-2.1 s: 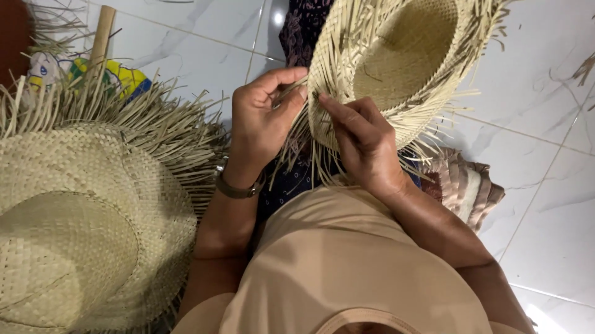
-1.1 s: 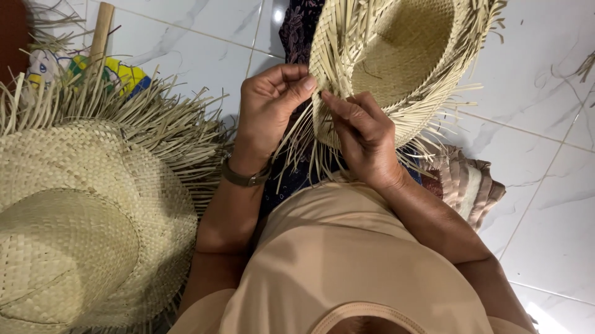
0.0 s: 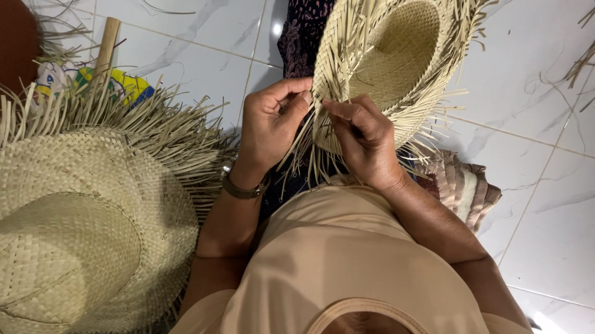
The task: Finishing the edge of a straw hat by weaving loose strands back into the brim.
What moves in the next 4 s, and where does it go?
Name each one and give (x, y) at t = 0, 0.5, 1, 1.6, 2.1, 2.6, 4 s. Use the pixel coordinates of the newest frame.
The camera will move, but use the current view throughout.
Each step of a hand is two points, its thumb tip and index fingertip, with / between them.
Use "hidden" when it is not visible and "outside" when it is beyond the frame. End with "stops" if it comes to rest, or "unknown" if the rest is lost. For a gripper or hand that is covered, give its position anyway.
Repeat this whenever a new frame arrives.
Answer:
left hand: (306, 99)/(313, 81) (313, 102)/(300, 51) (286, 153)/(295, 147) (297, 91)/(307, 86) (303, 104)/(307, 98) (302, 91)/(300, 88) (317, 97)/(314, 102)
right hand: (333, 115)/(325, 103) (329, 116)/(330, 115) (333, 114)/(332, 113) (332, 113)/(330, 103) (330, 114)/(328, 104) (329, 114)/(327, 103) (325, 114)/(320, 102)

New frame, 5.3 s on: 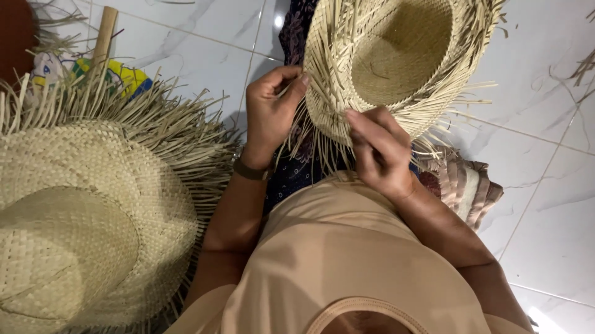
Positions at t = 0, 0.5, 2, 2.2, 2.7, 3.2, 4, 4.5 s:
left hand: (308, 74)/(308, 68) (302, 78)/(305, 69) (313, 93)/(317, 77) (315, 93)/(319, 77) (315, 95)/(315, 66) (302, 92)/(311, 85) (306, 86)/(303, 79) (304, 86)/(301, 80)
right hand: (358, 128)/(346, 111) (340, 109)/(323, 92) (341, 109)/(330, 97) (343, 108)/(331, 96) (334, 104)/(333, 100) (335, 103)/(331, 97) (332, 106)/(330, 97) (331, 108)/(328, 100)

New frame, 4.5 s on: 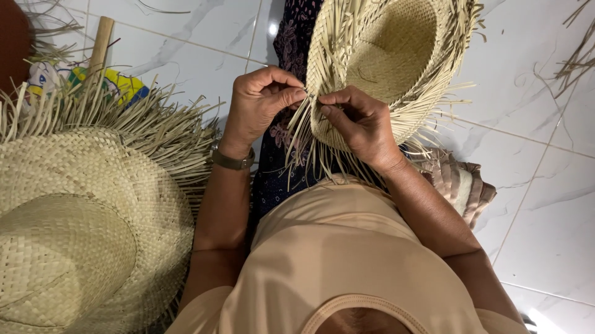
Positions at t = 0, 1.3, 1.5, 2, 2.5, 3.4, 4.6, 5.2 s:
straw hat with partly finished brim: (390, 55) (389, 55) (390, 55) (390, 55) (389, 55) (390, 57) (405, 52) (418, 45)
left hand: (299, 90)/(296, 84) (304, 94)/(297, 86) (304, 96)/(297, 87) (304, 95)/(298, 86) (303, 95)/(297, 86) (303, 96)/(298, 87) (310, 104)/(303, 93) (295, 91)/(283, 80)
right hand: (326, 111)/(323, 103) (325, 114)/(323, 104) (325, 112)/(323, 103) (327, 113)/(324, 103) (326, 114)/(323, 105) (325, 113)/(323, 102) (331, 119)/(329, 109) (316, 114)/(311, 101)

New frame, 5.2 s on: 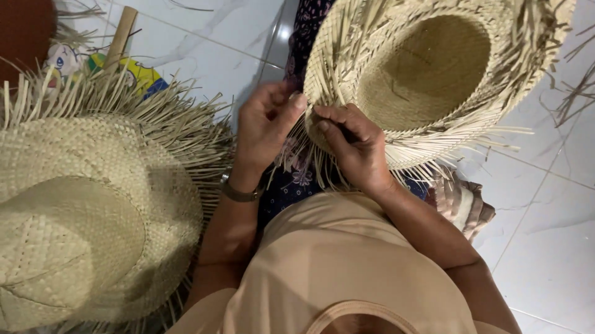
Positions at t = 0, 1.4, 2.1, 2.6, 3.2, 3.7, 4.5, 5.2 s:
straw hat with partly finished brim: (423, 71) (382, 82) (390, 78) (380, 84) (380, 81) (384, 80) (383, 80) (395, 75)
left hand: (300, 101)/(290, 90) (287, 120)/(287, 124) (284, 125)/(280, 112) (266, 118)/(280, 119) (277, 120)/(276, 113) (279, 122)/(280, 118) (271, 132)/(274, 116) (254, 185)/(265, 164)
right hand: (319, 126)/(315, 113) (332, 157)/(305, 135) (338, 152)/(321, 128) (316, 145)/(297, 135) (315, 141)/(295, 133) (310, 139)/(293, 131) (310, 139)/(294, 132) (305, 133)/(297, 130)

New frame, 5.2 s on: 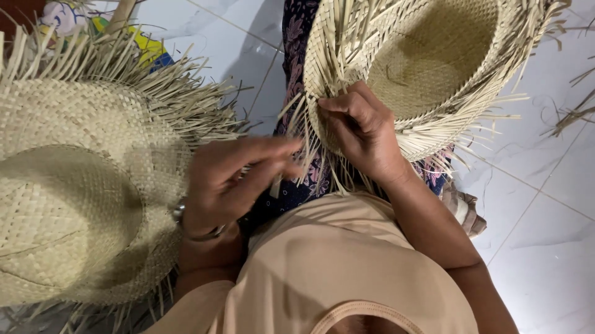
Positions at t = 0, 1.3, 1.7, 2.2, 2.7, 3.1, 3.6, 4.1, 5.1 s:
straw hat with partly finished brim: (430, 56) (422, 53) (422, 53) (421, 54) (421, 56) stops
left hand: (280, 152)/(296, 129) (294, 99)/(294, 95) (291, 99)/(295, 98) (295, 105)/(292, 90) (293, 109)/(296, 101) (292, 94)/(290, 88) (298, 102)/(286, 81) (296, 105)/(288, 88) (295, 99)/(281, 83)

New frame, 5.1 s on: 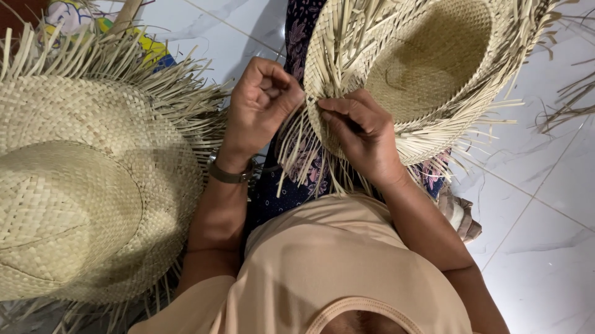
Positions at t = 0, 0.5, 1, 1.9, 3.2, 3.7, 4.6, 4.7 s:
straw hat with partly finished brim: (424, 59) (426, 58) (428, 58) (429, 61) (435, 61) stops
left hand: (302, 98)/(288, 81) (313, 108)/(310, 120) (305, 98)/(307, 96) (307, 90)/(312, 99) (310, 91)/(316, 81) (316, 97)/(312, 78) (313, 104)/(316, 99) (311, 107)/(316, 99)
right hand: (325, 117)/(321, 107) (330, 120)/(319, 102) (339, 136)/(320, 110) (341, 139)/(325, 113) (343, 131)/(328, 115) (348, 126)/(330, 109) stops

